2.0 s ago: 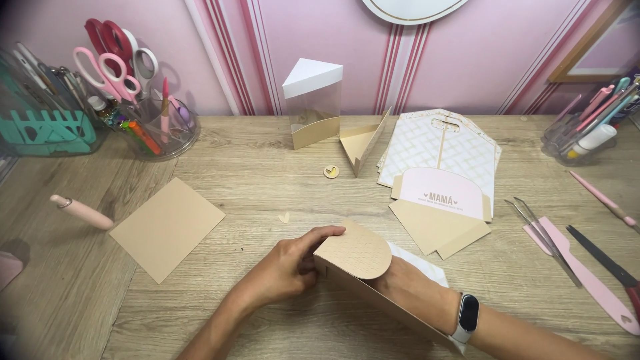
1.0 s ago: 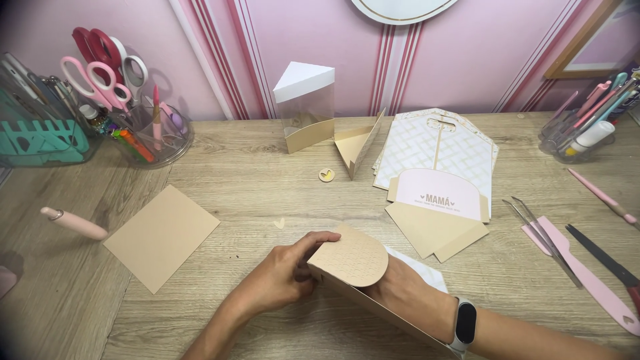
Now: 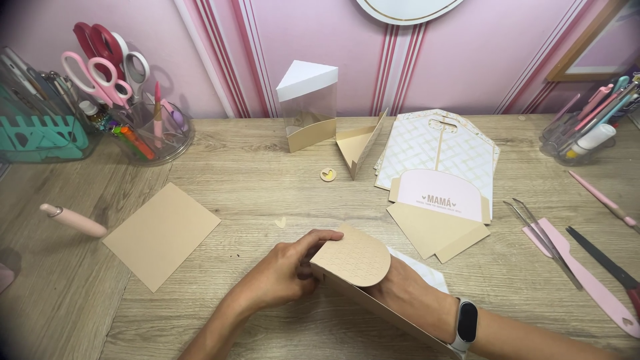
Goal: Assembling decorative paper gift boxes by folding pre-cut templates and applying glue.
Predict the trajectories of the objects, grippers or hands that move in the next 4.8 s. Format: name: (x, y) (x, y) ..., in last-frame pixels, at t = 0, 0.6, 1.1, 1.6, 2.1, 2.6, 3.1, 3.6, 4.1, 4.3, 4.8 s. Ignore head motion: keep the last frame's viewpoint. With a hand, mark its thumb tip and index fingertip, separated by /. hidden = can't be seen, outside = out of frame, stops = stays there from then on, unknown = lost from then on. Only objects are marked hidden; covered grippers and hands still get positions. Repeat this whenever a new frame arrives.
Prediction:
kraft paper gift box with handle: (371, 279) (371, 281) (378, 288) (384, 279) stops
left hand: (307, 283)/(341, 241) (311, 282)/(341, 242) (318, 290)/(343, 242) (322, 298)/(319, 235) (323, 300)/(323, 232) (321, 304)/(325, 237) (323, 308)/(330, 241) (321, 308)/(331, 238) (321, 309)/(330, 233) (323, 308)/(330, 233) (323, 304)/(327, 232)
right hand: (341, 295)/(322, 251) (352, 296)/(340, 288) (421, 339)/(385, 310) outside/(361, 323) (363, 304)/(347, 290) (357, 305)/(333, 289) (350, 309)/(335, 295) (352, 304)/(345, 291) (350, 311)/(338, 293) (356, 303)/(349, 291) (353, 303)/(337, 289)

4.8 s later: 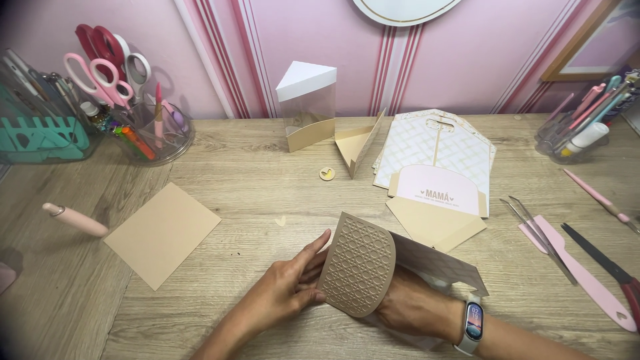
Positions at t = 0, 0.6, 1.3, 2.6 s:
kraft paper gift box with handle: (387, 273) (387, 273) (386, 273) (402, 288)
left hand: (323, 301)/(326, 230) (325, 301)/(329, 231) (323, 302)/(333, 233) (343, 318)/(318, 222)
right hand: (352, 299)/(336, 285) (350, 303)/(333, 283) (358, 301)/(359, 297) (430, 355)/(405, 318)

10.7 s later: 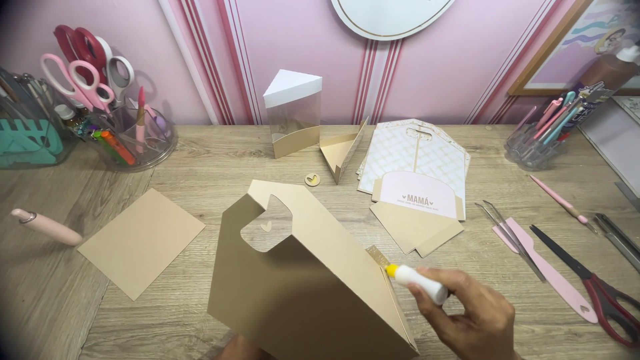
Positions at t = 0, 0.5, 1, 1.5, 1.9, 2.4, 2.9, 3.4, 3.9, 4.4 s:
kraft paper gift box with handle: hidden hidden hidden (381, 299) (394, 294) (390, 291) (381, 286) (380, 290) (379, 274) (384, 281)
white glue bottle with yellow tip: (419, 283) (423, 281) (447, 240) (412, 243) (439, 230) (448, 227) (455, 221) (573, 138) (543, 150) (543, 150)
right hand: (414, 291)/(427, 270) (417, 287)/(429, 271) (451, 276)/(453, 233) (404, 292)/(410, 223) (416, 273)/(442, 211) (414, 272)/(456, 209) (409, 273)/(464, 205) (570, 132)/(574, 130) (455, 257)/(440, 196) (418, 314)/(425, 211)

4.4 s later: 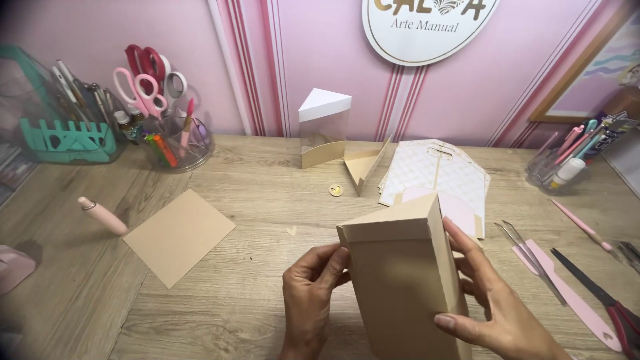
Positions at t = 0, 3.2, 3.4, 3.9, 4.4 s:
kraft paper gift box with handle: (405, 283) (435, 298) (453, 285) (418, 301) (389, 315)
left hand: (344, 252)/(349, 246) (369, 277)/(364, 240) (369, 280)/(360, 231) outside/(429, 338) (342, 321)/(340, 223)

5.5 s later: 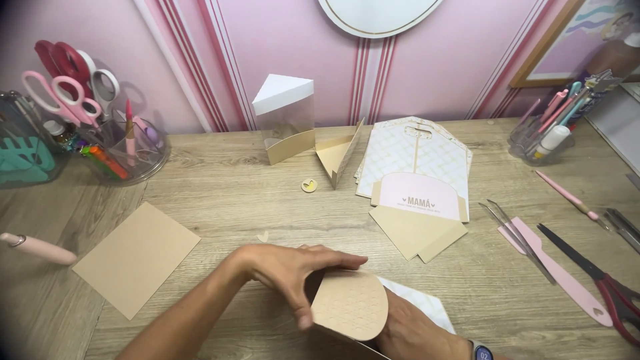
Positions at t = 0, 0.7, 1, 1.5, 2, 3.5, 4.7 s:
left hand: (307, 329)/(362, 261) (318, 335)/(357, 264) (321, 340)/(357, 265) (322, 339)/(357, 266) (317, 334)/(357, 264) stops
right hand: (357, 327)/(348, 279) (349, 316)/(332, 292) (348, 313)/(326, 301) (366, 327)/(344, 290) (367, 334)/(362, 324) (396, 323)/(395, 323) (398, 318)/(393, 322)

